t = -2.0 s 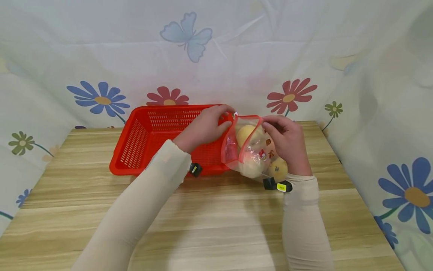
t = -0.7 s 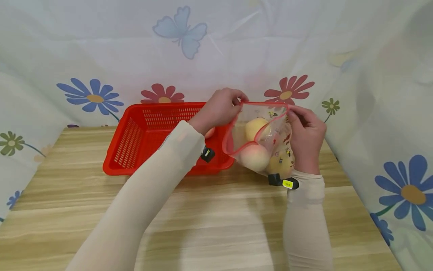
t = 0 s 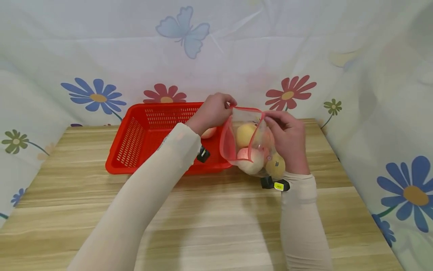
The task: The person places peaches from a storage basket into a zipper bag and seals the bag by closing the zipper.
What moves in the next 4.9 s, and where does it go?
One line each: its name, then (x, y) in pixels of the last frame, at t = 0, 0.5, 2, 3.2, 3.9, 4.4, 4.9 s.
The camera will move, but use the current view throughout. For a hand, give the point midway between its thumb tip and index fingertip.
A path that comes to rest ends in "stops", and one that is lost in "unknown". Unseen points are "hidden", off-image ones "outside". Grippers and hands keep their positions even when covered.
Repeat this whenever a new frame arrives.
pink and cream peach: (208, 131) (208, 131) (208, 131) (205, 128) (199, 129) stops
left hand: (230, 109) (227, 111) (203, 114) (209, 127) (205, 128) stops

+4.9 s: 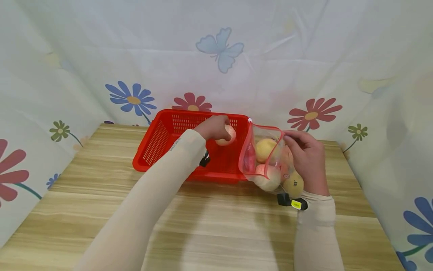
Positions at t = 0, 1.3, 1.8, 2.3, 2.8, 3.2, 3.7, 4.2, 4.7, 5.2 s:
pink and cream peach: (226, 135) (230, 135) (234, 137) (242, 140) (250, 149) (258, 159) (221, 165) (221, 139) (227, 140) (226, 141)
left hand: (228, 134) (229, 134) (232, 136) (241, 139) (248, 150) (252, 147) (238, 135) (222, 140) (227, 137) (227, 138)

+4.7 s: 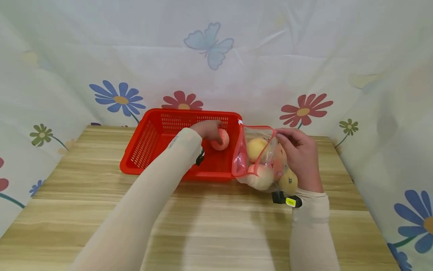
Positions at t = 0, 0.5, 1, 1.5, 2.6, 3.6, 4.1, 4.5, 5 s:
clear zipper bag with red seal, containing peaches: (262, 158) (262, 158) (262, 158) (262, 159) (262, 159) (263, 160) (263, 161) (262, 162) (271, 165)
pink and cream peach: (219, 139) (218, 140) (211, 139) (215, 140) (229, 145) (255, 163) (254, 164) (255, 166) (255, 170)
left hand: (220, 136) (220, 137) (212, 137) (215, 138) (227, 143) (242, 142) (237, 131) (243, 135) (248, 132)
right hand: (271, 132) (270, 133) (270, 133) (270, 133) (269, 133) (269, 133) (268, 134) (269, 136) (277, 141)

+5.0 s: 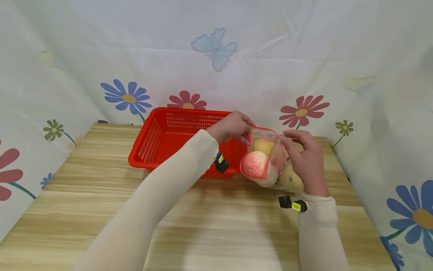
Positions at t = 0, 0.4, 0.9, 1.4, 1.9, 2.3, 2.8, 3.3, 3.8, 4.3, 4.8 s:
clear zipper bag with red seal, containing peaches: (271, 160) (269, 157) (276, 157) (292, 149) (292, 156) (292, 156) (291, 156) (288, 158) stops
pink and cream peach: (256, 165) (255, 166) (270, 151) (287, 145) (286, 154) stops
left hand: (250, 130) (250, 129) (250, 120) (266, 106) (270, 118) (257, 124) (257, 121) stops
right hand: (276, 138) (257, 183) (290, 172) (349, 137) (344, 147) (344, 147) (324, 126) (260, 116) (258, 116) (260, 117) (263, 119)

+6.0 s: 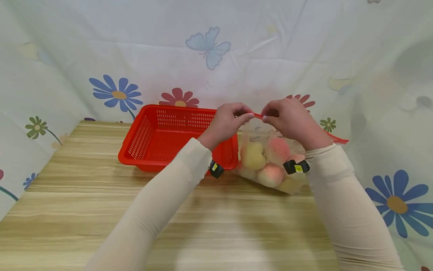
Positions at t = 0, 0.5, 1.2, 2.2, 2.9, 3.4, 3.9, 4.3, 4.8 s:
right hand: (258, 119) (262, 121) (267, 123) (271, 125) (277, 127) (279, 127) (283, 128) (286, 129) (289, 129)

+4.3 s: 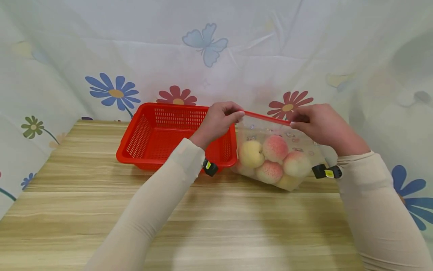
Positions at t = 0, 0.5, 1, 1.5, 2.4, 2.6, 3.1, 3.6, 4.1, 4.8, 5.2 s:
left hand: (240, 115) (240, 115) (240, 114) (240, 114) (239, 115) (239, 115) (239, 115) (239, 115) (239, 115) (243, 110) (249, 101)
right hand: (285, 126) (288, 126) (292, 126) (297, 127) (306, 131) (308, 132) (314, 133) (319, 135) (327, 137) (331, 137) (330, 145)

